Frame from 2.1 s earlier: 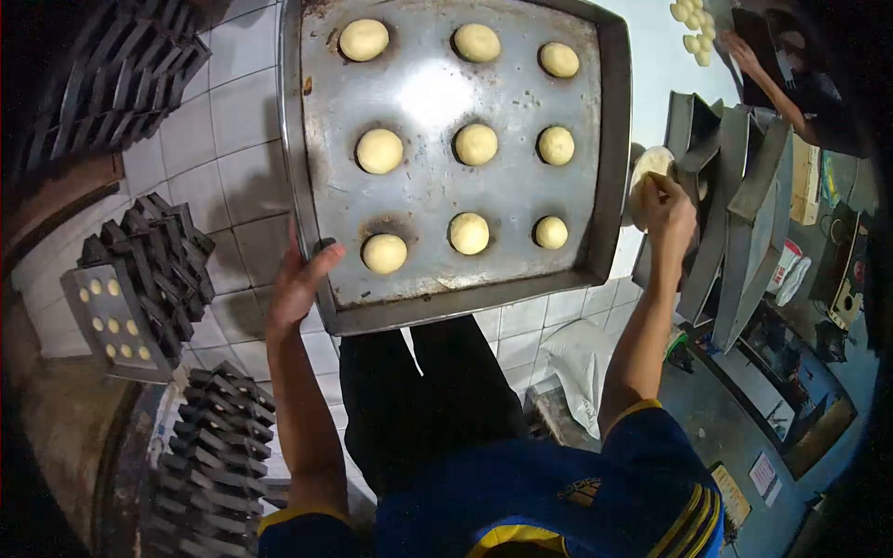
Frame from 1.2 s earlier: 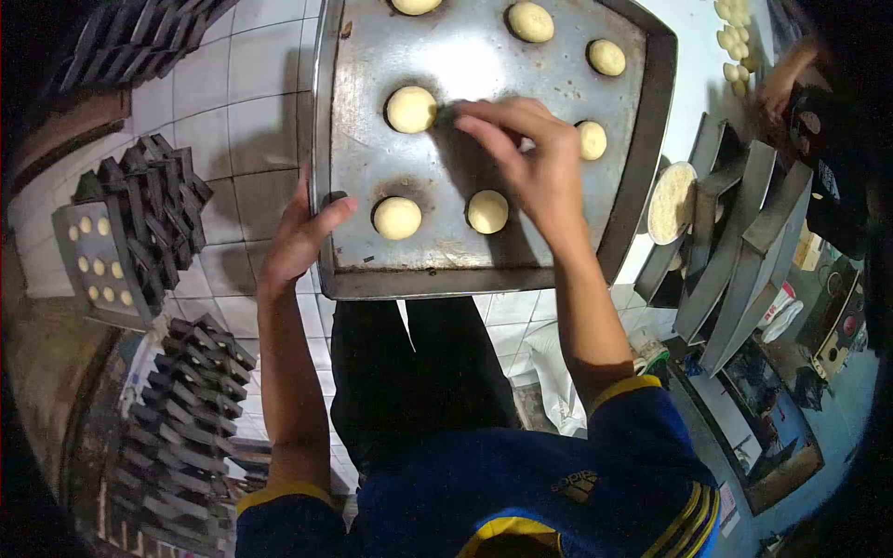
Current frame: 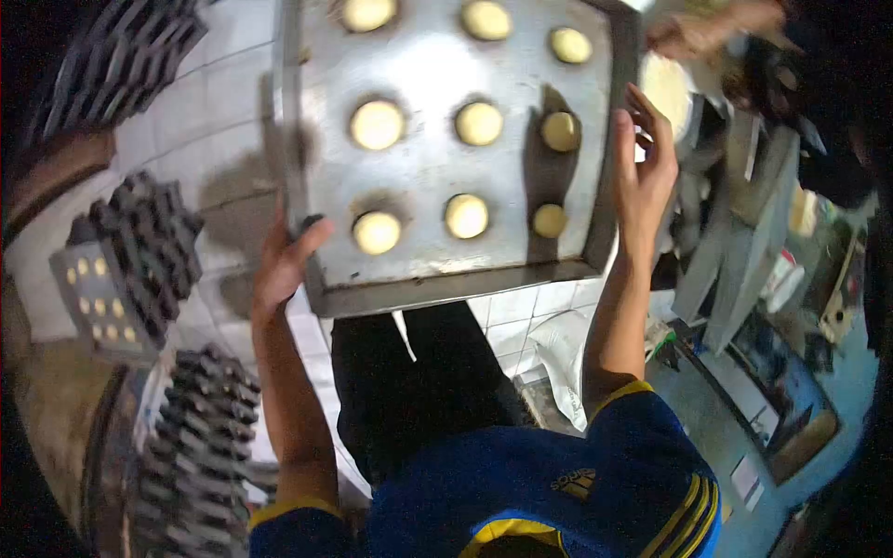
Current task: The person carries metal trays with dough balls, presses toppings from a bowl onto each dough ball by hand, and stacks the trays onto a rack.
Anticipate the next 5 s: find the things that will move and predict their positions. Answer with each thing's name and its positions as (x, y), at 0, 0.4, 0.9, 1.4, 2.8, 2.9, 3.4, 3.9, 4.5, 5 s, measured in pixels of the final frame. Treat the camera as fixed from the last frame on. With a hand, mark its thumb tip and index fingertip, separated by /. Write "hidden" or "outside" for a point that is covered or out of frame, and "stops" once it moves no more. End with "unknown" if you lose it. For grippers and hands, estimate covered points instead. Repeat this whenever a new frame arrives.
left hand: (326, 224)/(304, 192) (314, 224)/(302, 202) (315, 215)/(292, 198) (301, 194)/(303, 177) (278, 211)/(282, 200) (278, 209)/(286, 199) (273, 211)/(285, 196) (292, 191)/(311, 181) (285, 201)/(304, 192) (288, 199)/(304, 190)
right hand: (613, 117)/(626, 93) (682, 77)/(686, 69) (688, 72)/(681, 59) (398, 258)/(382, 241) (679, 59)/(682, 52) (664, 53)/(669, 48) (688, 89)/(679, 77) (488, 234)/(476, 217) (484, 265)/(454, 213) (678, 45)/(685, 36)

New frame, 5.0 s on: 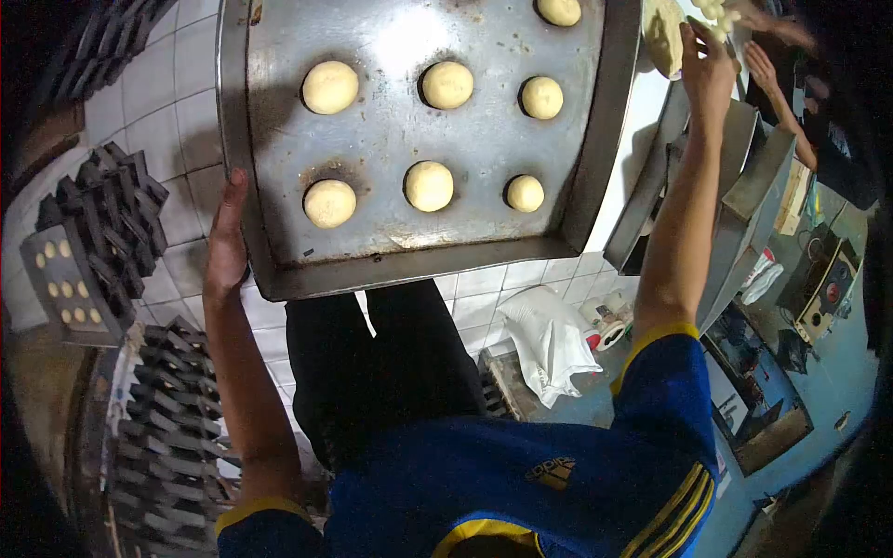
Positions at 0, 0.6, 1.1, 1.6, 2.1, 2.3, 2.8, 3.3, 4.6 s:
metal baking tray with nine dough balls: (437, 88) (433, 87) (426, 86) (423, 86) (419, 86) (417, 85) (413, 84) (195, 203) (53, 310)
left hand: (231, 174)/(254, 162) (226, 172)/(245, 169) (219, 173)/(250, 166) (216, 177)/(230, 169) (216, 180)/(229, 171) (218, 178)/(234, 168) (226, 203)/(251, 195) (182, 384)/(182, 364) (95, 353)/(98, 351)
right hand: (682, 25)/(691, 17) (700, 59)/(695, 49) (545, 210)/(549, 197) (537, 227)/(558, 200) (513, 228)/(566, 188) (487, 216)/(544, 171) (657, 256)/(664, 213) (746, 284)/(723, 154) unknown

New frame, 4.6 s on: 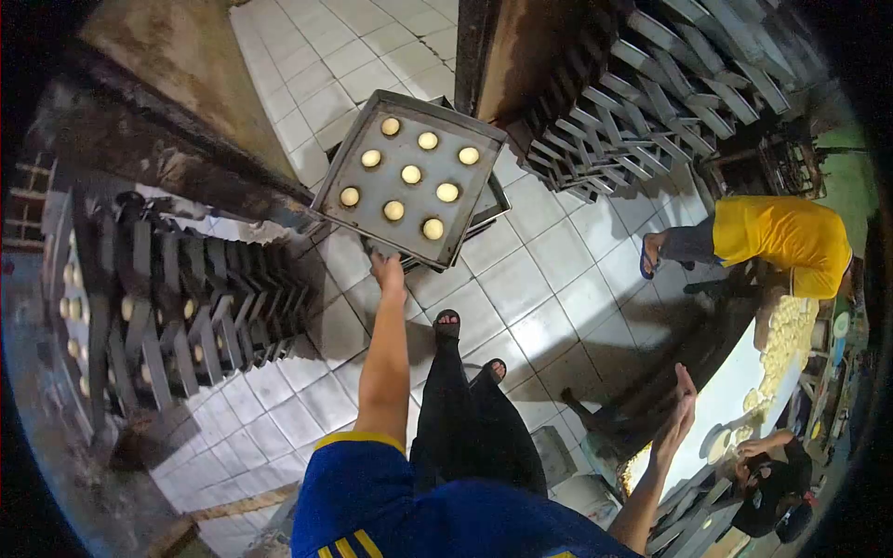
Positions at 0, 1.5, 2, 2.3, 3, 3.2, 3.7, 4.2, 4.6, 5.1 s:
metal baking tray with nine dough balls: (75, 310) (54, 337) (520, 308) (666, 421) (653, 411) (654, 412) (660, 417) stops
left hand: (395, 256)/(377, 249) (83, 443)/(82, 423) (373, 473)/(358, 430) (643, 395)/(646, 383) (678, 377)/(673, 363) (680, 381)/(676, 364) (689, 389)/(681, 371) (687, 390)/(680, 372) (684, 387)/(676, 369) (682, 385)/(674, 367)
right hand: (691, 398)/(684, 369) (588, 462)/(570, 448) (665, 508)/(659, 477) (658, 497)/(650, 489) (708, 481)/(706, 480) (726, 447)/(731, 444) (726, 440)/(726, 439) (726, 447)/(724, 444) (712, 431)/(715, 428) (711, 432)/(719, 427)

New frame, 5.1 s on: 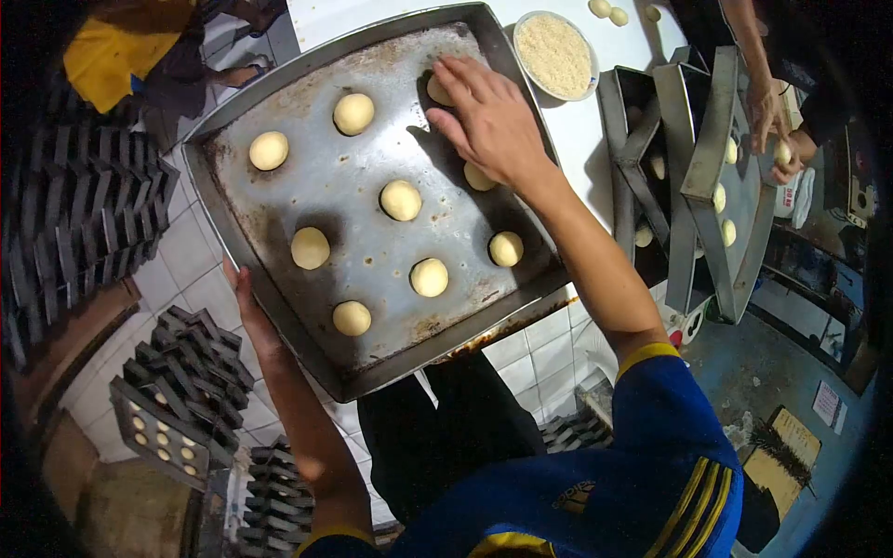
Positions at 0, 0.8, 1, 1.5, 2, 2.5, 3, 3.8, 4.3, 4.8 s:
right hand: (438, 112)/(447, 73) (560, 52)/(561, 47) (570, 52)/(571, 46) (495, 181)/(491, 170) (494, 186)/(495, 145) (559, 59)/(563, 65) (472, 81)/(467, 73) (345, 151)/(338, 108) (561, 47)/(570, 42) (567, 53)/(564, 47)

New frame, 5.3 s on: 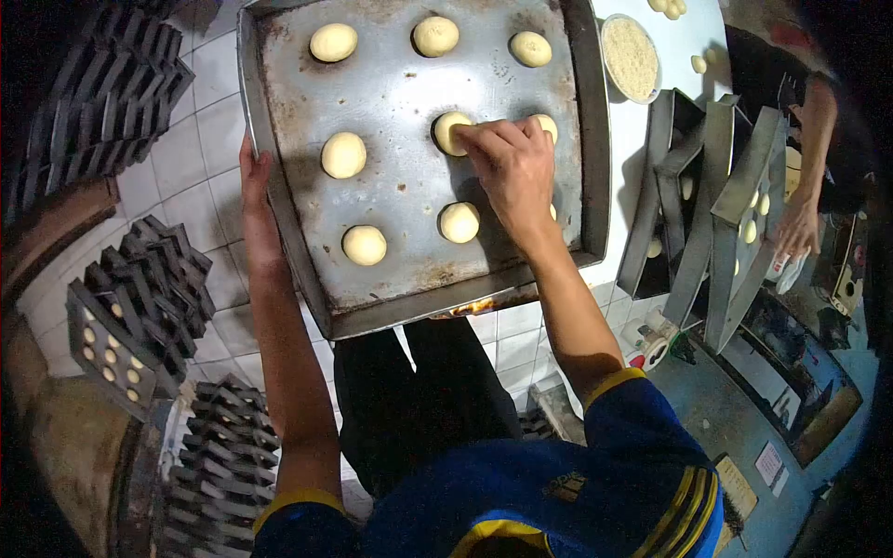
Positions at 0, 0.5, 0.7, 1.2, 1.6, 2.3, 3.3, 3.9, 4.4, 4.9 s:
metal baking tray with nine dough balls: (442, 135) (443, 133) (444, 134) (446, 134) (445, 134) (436, 136) (433, 136) (443, 136) (424, 148) (426, 139)
left hand: (265, 151)/(257, 131) (264, 154)/(259, 134) (264, 152)/(260, 129) (265, 154)/(265, 125) (260, 153)/(261, 131) (264, 150)/(267, 125) (268, 152)/(267, 122) (264, 152)/(260, 127) (265, 160)/(277, 119) (264, 155)/(264, 125)
right hand: (471, 148)/(465, 134) (460, 166)/(455, 128) (460, 178)/(470, 121) (579, 75)/(595, 46) (623, 60)/(629, 55) (369, 37)/(371, 29) outside (638, 52)/(639, 53) (357, 157)/(352, 147) (351, 202)/(329, 158)

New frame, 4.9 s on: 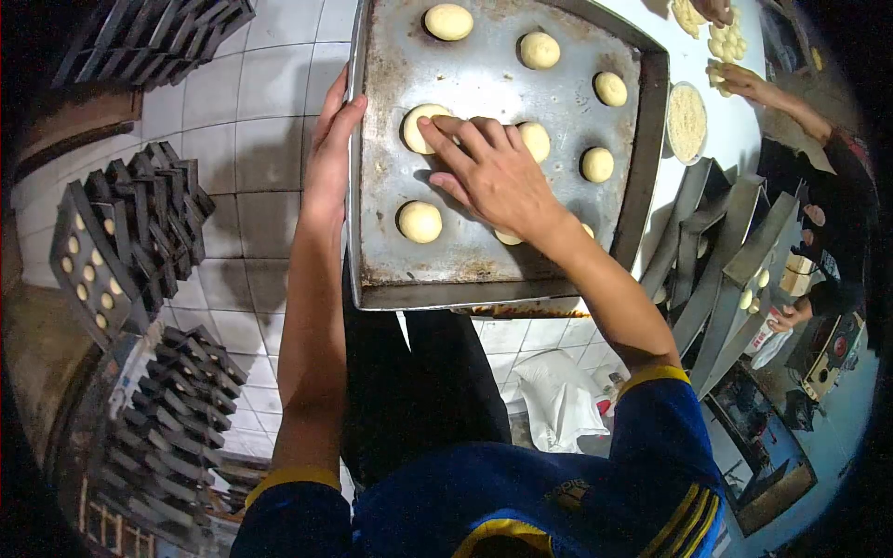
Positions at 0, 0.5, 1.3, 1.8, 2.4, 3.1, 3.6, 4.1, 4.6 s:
right hand: (435, 174)/(429, 124) (568, 104)/(569, 64) (704, 130)/(699, 121) (437, 241)/(427, 227) (440, 278)/(408, 226) (708, 120)/(717, 114) (694, 120)/(698, 118) (563, 236)/(562, 226) (531, 250)/(524, 228)

